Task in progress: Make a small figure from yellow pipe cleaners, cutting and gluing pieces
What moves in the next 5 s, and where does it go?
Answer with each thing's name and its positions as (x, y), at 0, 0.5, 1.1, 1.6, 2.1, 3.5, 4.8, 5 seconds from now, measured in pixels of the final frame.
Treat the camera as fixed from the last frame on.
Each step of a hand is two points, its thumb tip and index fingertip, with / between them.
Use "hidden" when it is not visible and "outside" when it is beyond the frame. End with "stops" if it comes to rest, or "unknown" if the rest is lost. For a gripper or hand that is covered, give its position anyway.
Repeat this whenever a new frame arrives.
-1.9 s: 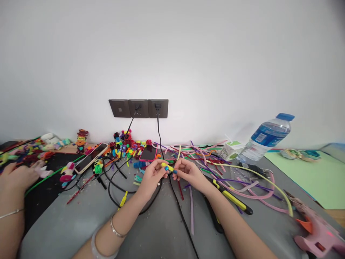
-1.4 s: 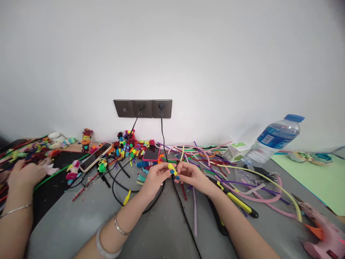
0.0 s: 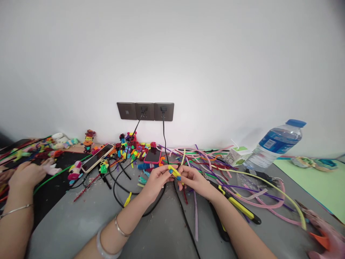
folded yellow pipe cleaner: (175, 171) (176, 166) (178, 164) (178, 163) stops
red pipe cleaner figure with yellow ears: hidden (151, 147) (142, 142) (133, 137) (144, 145) stops
left hand: (175, 170)/(178, 167) (148, 151)/(152, 146) (149, 142)/(153, 142) (139, 134)/(137, 140) (128, 158)/(123, 150) (142, 155)/(141, 150) (133, 149)/(131, 140) (130, 153)/(135, 142)
right hand: (177, 176)/(179, 179) (179, 169)/(182, 172) (180, 167)/(182, 170) stops

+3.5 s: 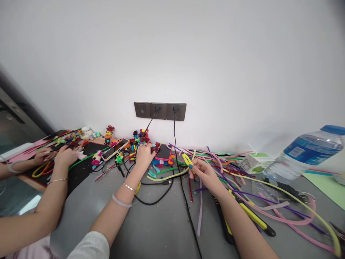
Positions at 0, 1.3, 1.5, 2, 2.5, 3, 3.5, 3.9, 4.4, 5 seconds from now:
left hand: (153, 151)/(152, 146) (146, 144)/(144, 136) (142, 148)/(148, 139) (139, 149)/(141, 143) (139, 142)/(139, 138) (140, 138)/(137, 134) unknown

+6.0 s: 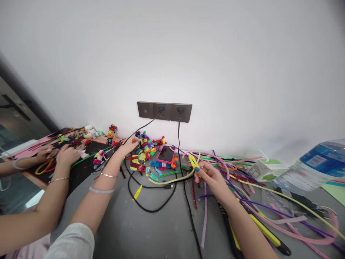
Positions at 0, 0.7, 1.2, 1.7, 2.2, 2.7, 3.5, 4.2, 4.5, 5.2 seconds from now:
left hand: (139, 144)/(138, 142) (136, 166)/(138, 167) (133, 171)/(132, 169) (131, 171)/(128, 169) (140, 165)/(142, 162) (150, 148)/(150, 140) (166, 154)/(163, 144) (176, 153)/(176, 145) (183, 155)/(182, 155) (190, 161)/(191, 164)

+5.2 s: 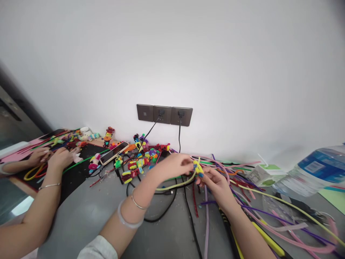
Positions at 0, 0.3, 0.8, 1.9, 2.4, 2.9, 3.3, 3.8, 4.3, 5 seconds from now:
folded yellow pipe cleaner: (198, 168) (198, 166) (199, 166) (201, 165) (201, 164) (198, 168) (197, 168) (193, 171) (190, 173) (189, 173)
bunch of multicolored pipe cleaner figures: (134, 169) (134, 169) (134, 169) (135, 174) (120, 184) (114, 188) stops
left hand: (192, 166)/(192, 170) (142, 147)/(143, 148) (141, 145)/(136, 140) (137, 184)/(138, 162) (119, 194)/(120, 174) (148, 178)/(150, 170) (199, 169)/(198, 168) (196, 170)/(194, 171) (193, 168)/(193, 172) (192, 166)/(192, 173)

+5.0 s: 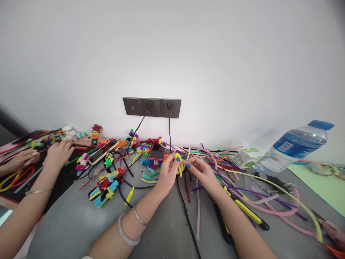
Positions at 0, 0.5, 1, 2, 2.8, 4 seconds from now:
folded yellow pipe cleaner: (180, 164) (184, 167) (189, 168) (161, 147) (192, 175) (191, 172)
yellow and black wire cutters: (227, 199) (227, 199) (227, 199) (227, 199) (227, 199) (276, 211)
left hand: (182, 157)/(183, 164) (189, 167)/(188, 173) (188, 170)/(190, 173) (160, 151)/(162, 153) (187, 177)/(189, 176) (188, 174)/(188, 176)
right hand: (187, 163)/(188, 166) (189, 164)/(189, 167) (188, 165)/(189, 169) (200, 156)/(195, 163) (204, 164)/(204, 165) (297, 232)/(268, 212)

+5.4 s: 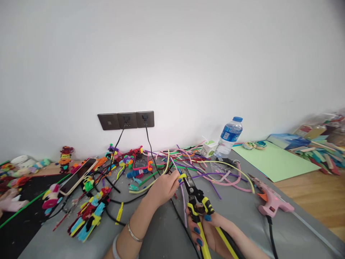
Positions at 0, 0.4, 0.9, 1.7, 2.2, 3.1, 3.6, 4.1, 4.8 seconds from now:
folded yellow pipe cleaner: (182, 176) (182, 176) (183, 177) (183, 178) (173, 170) (184, 179) (178, 176) stops
yellow and black wire cutters: (199, 206) (200, 206) (202, 209) (203, 205) (238, 199) (216, 192) stops
left hand: (178, 180)/(178, 183) (177, 180)/(177, 185) (176, 181)/(176, 186) (177, 180)/(177, 186) (169, 171)/(170, 174) (183, 180)/(186, 189) (177, 178)/(179, 176) (178, 178)/(177, 174) (178, 178)/(176, 173)
right hand: (200, 215)/(181, 211) (207, 214)/(185, 214) (204, 221)/(189, 221) (217, 218)/(207, 229) (226, 205)/(224, 193) (186, 177)/(185, 176) (185, 176)/(185, 178) (185, 175)/(186, 178) (183, 178)/(186, 180)

